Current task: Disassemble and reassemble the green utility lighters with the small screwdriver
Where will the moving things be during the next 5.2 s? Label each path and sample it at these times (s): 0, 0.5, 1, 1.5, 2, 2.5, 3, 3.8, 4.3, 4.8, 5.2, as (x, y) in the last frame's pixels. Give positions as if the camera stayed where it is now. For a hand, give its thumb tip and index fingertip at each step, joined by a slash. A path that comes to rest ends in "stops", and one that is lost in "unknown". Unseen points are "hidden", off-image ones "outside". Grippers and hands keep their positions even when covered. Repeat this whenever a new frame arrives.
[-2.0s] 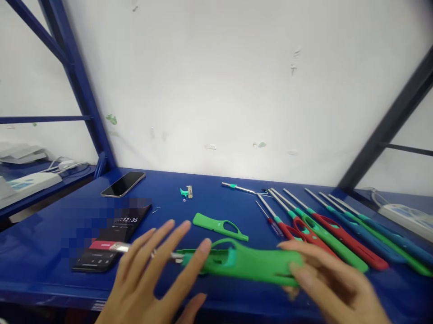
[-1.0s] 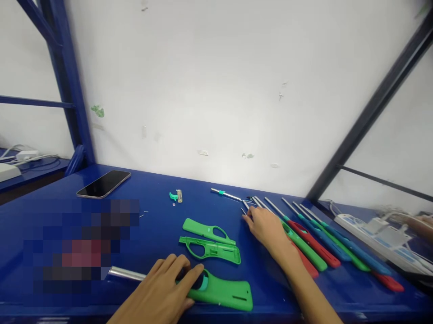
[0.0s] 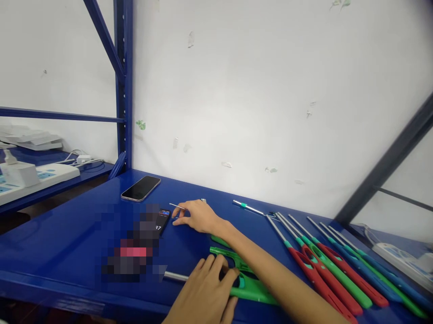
small screwdriver with purple-red handle: (180, 208) (199, 204) (199, 205) (191, 206) (223, 203) (317, 273) (308, 282) (308, 286) (307, 286) (308, 283) (305, 279)
left hand: (223, 293)/(237, 276) (223, 296)/(238, 279) (224, 292)/(238, 277) (225, 295)/(238, 280) (226, 293)/(240, 276) (227, 288)/(241, 269) (227, 289)/(240, 269) (233, 293)/(241, 270) stops
right hand: (173, 224)/(174, 218) (189, 218)/(190, 221) (190, 217)/(192, 216) (183, 216)/(186, 212) (207, 214)/(204, 211) (279, 269)/(280, 273) (273, 278)/(279, 284) (276, 276)/(276, 281) (274, 275)/(276, 281) (277, 275)/(277, 282) (278, 279)/(278, 286)

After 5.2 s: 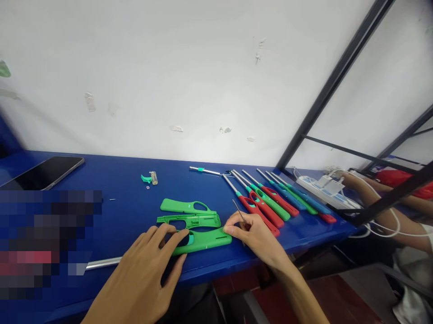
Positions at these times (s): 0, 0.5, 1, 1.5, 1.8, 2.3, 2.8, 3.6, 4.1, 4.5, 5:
small screwdriver with purple-red handle: (244, 221) (243, 220) (245, 221) (246, 222) (248, 222) (249, 214) (261, 215) (255, 214) (252, 212) (232, 218) (249, 209)
right hand: (222, 228)/(224, 232) (223, 225)/(224, 230) (223, 229)/(225, 232) (226, 224)/(221, 230) (229, 222)/(224, 229) (247, 206)/(242, 202) (246, 211)/(244, 209) (243, 216)/(240, 228) (241, 216)/(238, 224) (221, 220)/(229, 225) (235, 213)/(238, 221)

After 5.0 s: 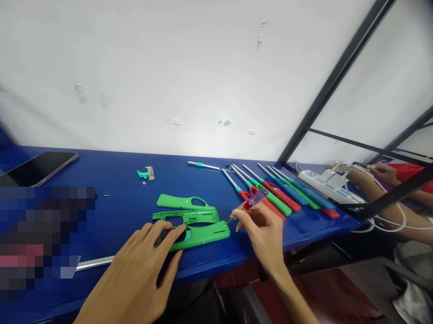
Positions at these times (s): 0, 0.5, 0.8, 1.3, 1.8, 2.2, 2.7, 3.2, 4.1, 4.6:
small screwdriver with purple-red handle: (248, 204) (247, 205) (245, 207) (238, 206) (243, 206) (243, 200) (240, 203) (241, 204) (244, 203) (244, 209)
right hand: (233, 208)/(237, 217) (234, 209)/(233, 217) (232, 211)/(226, 211) (219, 217)/(231, 225) (219, 216)/(235, 221) (224, 212)/(225, 217) (220, 218)/(228, 227) (218, 218)/(221, 221) (232, 208)/(221, 214) (222, 218)/(241, 232)

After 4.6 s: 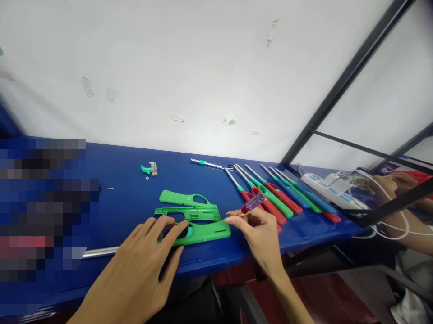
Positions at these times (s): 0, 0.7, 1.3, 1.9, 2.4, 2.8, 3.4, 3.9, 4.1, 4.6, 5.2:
small screwdriver with purple-red handle: (246, 208) (247, 207) (241, 205) (239, 203) (235, 206) (239, 207) (239, 206) (243, 207) (244, 205) (244, 202) (270, 195)
right hand: (225, 216)/(243, 231) (229, 212)/(269, 182) (248, 202)/(252, 193) (244, 193)/(241, 180) (239, 195)/(233, 188) (247, 195)/(243, 176) (242, 193)/(236, 189) (238, 195)/(246, 192) (247, 194)/(242, 194) (246, 194)/(241, 185) (272, 189)/(280, 192)

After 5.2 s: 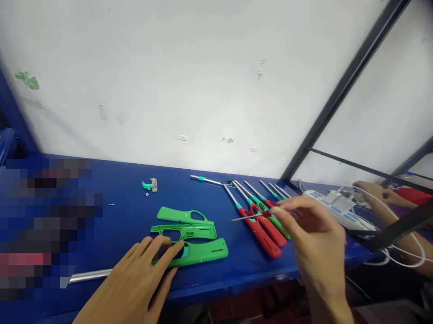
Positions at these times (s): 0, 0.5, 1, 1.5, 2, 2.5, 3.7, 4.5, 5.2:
green utility lighter: (185, 255) (189, 264) (177, 254) (196, 228) (197, 228) (194, 231) (292, 205) (287, 209) (287, 209)
small screwdriver with purple-red handle: (262, 214) (214, 209) stops
left hand: (171, 270)/(185, 242) (173, 277)/(187, 261) unknown
right hand: (265, 209)/(274, 212) (220, 250)/(214, 234) (194, 282)/(183, 241) (207, 246)/(204, 219) (207, 242)/(207, 217) (207, 246)/(204, 222) (292, 209)/(290, 197) (228, 195)/(223, 181) (150, 184)/(153, 176)

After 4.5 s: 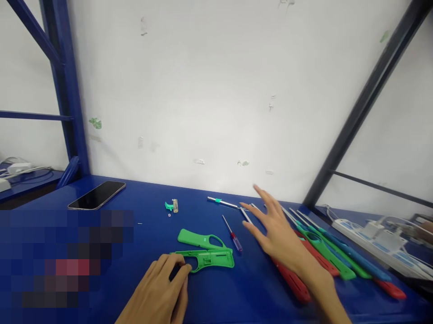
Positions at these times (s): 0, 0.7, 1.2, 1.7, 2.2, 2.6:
left hand: (179, 281)/(193, 268) (185, 273)/(193, 239) (177, 274)/(193, 243) (192, 290)/(196, 248) unknown
right hand: (247, 220)/(241, 205) (172, 205)/(175, 196) (173, 204)/(175, 196) (212, 195)/(213, 189) (208, 204)/(208, 199) (211, 201)/(212, 195)

